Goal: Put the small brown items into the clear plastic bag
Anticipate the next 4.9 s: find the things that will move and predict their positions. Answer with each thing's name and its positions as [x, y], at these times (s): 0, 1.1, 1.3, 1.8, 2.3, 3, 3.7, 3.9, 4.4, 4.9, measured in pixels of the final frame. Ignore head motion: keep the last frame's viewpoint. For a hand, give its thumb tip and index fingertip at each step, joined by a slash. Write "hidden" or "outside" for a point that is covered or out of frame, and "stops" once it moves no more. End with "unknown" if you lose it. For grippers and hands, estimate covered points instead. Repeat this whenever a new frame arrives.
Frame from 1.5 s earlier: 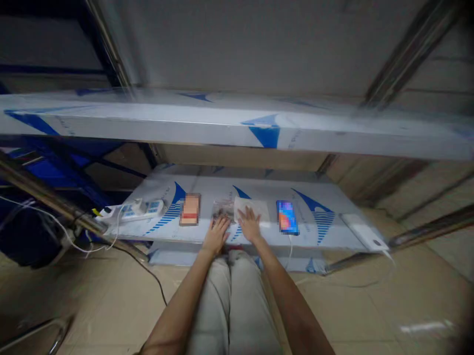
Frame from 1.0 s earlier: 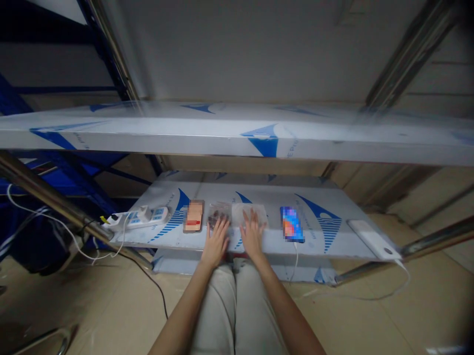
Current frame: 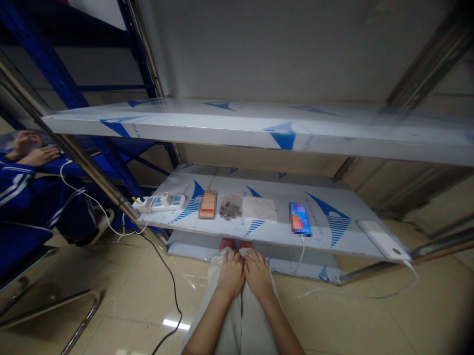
small clear zip bag: [230, 207] [234, 206] [232, 204] [252, 216] [250, 220] [253, 218] [257, 204] [257, 199] [259, 200] [261, 204]
left hand: [244, 265]/[246, 262] [231, 200]/[233, 202] [236, 201]/[236, 203] [253, 218]/[254, 221] [253, 222]/[252, 226] [252, 219]/[253, 226] [253, 208]/[252, 207] [251, 197]/[252, 198] [254, 195]/[255, 192] [256, 203]/[256, 201]
right hand: [248, 261]/[243, 259] [251, 258]/[246, 254] [255, 243]/[249, 239] [254, 213]/[252, 212] [251, 218]/[250, 217] [254, 217]/[251, 219] [260, 207]/[256, 200] [262, 201]/[257, 192] [265, 203]/[263, 203] [267, 205]/[265, 204]

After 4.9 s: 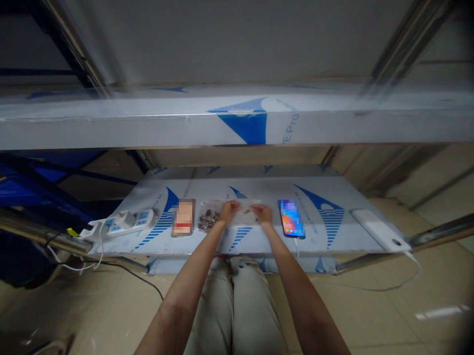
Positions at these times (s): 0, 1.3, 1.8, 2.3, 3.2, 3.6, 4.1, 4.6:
small clear zip bag: [245, 210] [239, 250] [232, 215] [237, 189] [237, 197] [237, 197] [237, 197] hidden
small clear zip bag: [209, 216] [209, 216] [209, 216] [214, 210] [222, 229] [229, 232] [234, 225] [239, 210]
left hand: [240, 208]/[241, 205] [241, 249]/[240, 249] [220, 215]/[225, 212] [213, 207]/[217, 204] [225, 233]/[224, 236] [232, 235]/[230, 238] [232, 230]/[231, 235] [234, 210]/[234, 205]
right hand: [253, 208]/[251, 207] [242, 249]/[242, 249] [239, 216]/[241, 215] [236, 186]/[241, 184] [226, 228]/[223, 225] [229, 230]/[227, 230] [235, 225]/[233, 222] [246, 210]/[241, 201]

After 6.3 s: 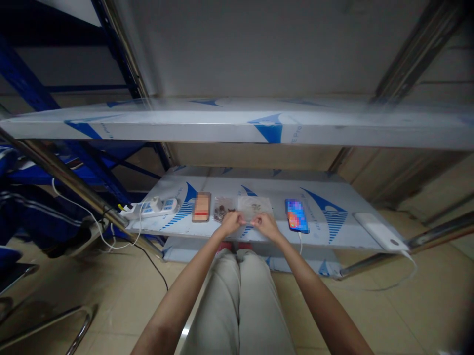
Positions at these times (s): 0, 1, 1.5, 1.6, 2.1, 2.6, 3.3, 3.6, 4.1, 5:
small clear zip bag: [249, 219] [247, 220] [245, 214] [244, 207] [251, 188] [249, 190] [249, 190] [249, 190] [249, 190] hidden
small clear zip bag: [222, 209] [222, 209] [222, 209] [222, 209] [223, 207] [228, 205] [240, 220] [247, 223] [252, 214] [255, 197]
left hand: [244, 223]/[244, 222] [248, 225]/[247, 227] [245, 215]/[244, 217] [236, 208]/[236, 206] [224, 201]/[225, 199] [221, 199]/[226, 198] [243, 223]/[241, 226] [249, 225]/[245, 229] [249, 217]/[248, 220] [254, 195]/[254, 188]
right hand: [252, 223]/[252, 222] [250, 226]/[250, 226] [246, 216]/[246, 217] [248, 206]/[248, 204] [251, 185]/[256, 187] [235, 202]/[232, 201] [240, 219]/[240, 218] [247, 220]/[245, 221] [252, 215]/[250, 208] [260, 203]/[259, 203]

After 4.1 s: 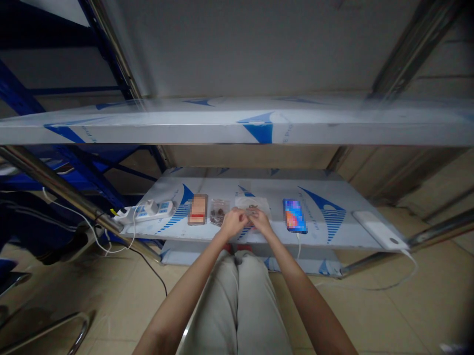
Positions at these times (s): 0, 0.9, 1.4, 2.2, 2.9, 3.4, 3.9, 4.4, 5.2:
small clear zip bag: [248, 216] [252, 197] [253, 203] [246, 197] [245, 198] [248, 205] [252, 221] [254, 225] [251, 228]
small brown piece: hidden hidden [268, 222] [268, 222] [263, 209] hidden hidden hidden hidden
left hand: [245, 219]/[245, 222] [251, 196]/[250, 188] [251, 205]/[250, 200] [241, 205]/[241, 202] [243, 205]/[242, 201] [247, 205]/[246, 202] [249, 226]/[245, 227] [252, 225]/[250, 225] [247, 232]/[244, 230]
right hand: [249, 216]/[247, 209] [257, 204]/[256, 204] [259, 203]/[258, 204] [272, 226]/[276, 224] [264, 209]/[264, 208] [255, 208]/[253, 210] [256, 227]/[255, 228] stops

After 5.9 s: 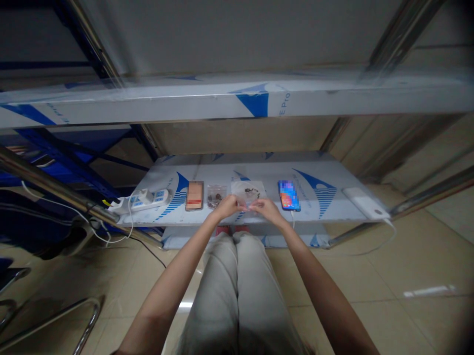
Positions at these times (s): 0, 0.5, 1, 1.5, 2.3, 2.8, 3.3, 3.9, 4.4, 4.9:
small clear zip bag: [245, 205] [248, 205] [244, 200] [242, 188] [241, 175] stops
small clear zip bag: [216, 196] [216, 196] [216, 196] [217, 196] [220, 192] [234, 199] [244, 197] [242, 200] [245, 202] [246, 196]
left hand: [247, 210]/[245, 209] [245, 211]/[245, 211] [242, 203]/[241, 204] [222, 196]/[220, 191] [209, 188]/[212, 190] [231, 199]/[227, 196] [243, 202]/[241, 202] [241, 204]/[242, 206] [244, 202]/[245, 208] [242, 199]/[242, 203]

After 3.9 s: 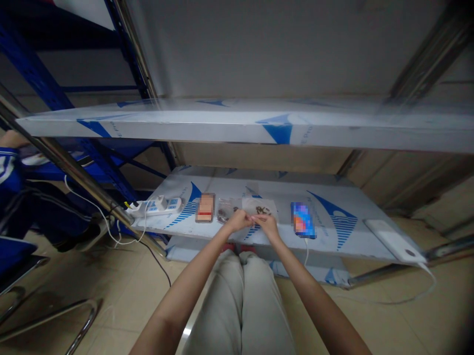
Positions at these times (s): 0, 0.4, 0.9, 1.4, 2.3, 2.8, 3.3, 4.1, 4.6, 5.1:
small clear zip bag: [253, 218] [256, 220] [257, 214] [259, 202] [262, 203] [263, 202] [264, 203] [259, 213] [258, 213] [255, 216]
left hand: [252, 222]/[253, 224] [256, 221]/[256, 227] [254, 218]/[253, 221] [257, 202]/[252, 199] [260, 201]/[260, 195] [261, 198]/[261, 194] [261, 208]/[259, 207] [258, 223]/[255, 221] [255, 220]/[254, 219] [253, 224]/[252, 223]
right hand: [252, 217]/[251, 217] [256, 216]/[254, 219] [260, 216]/[258, 216] [266, 202]/[260, 197] [267, 207]/[266, 208] [268, 207]/[266, 208] [271, 205]/[270, 206] [268, 224]/[267, 222] [263, 224]/[263, 221] [255, 225]/[255, 225]

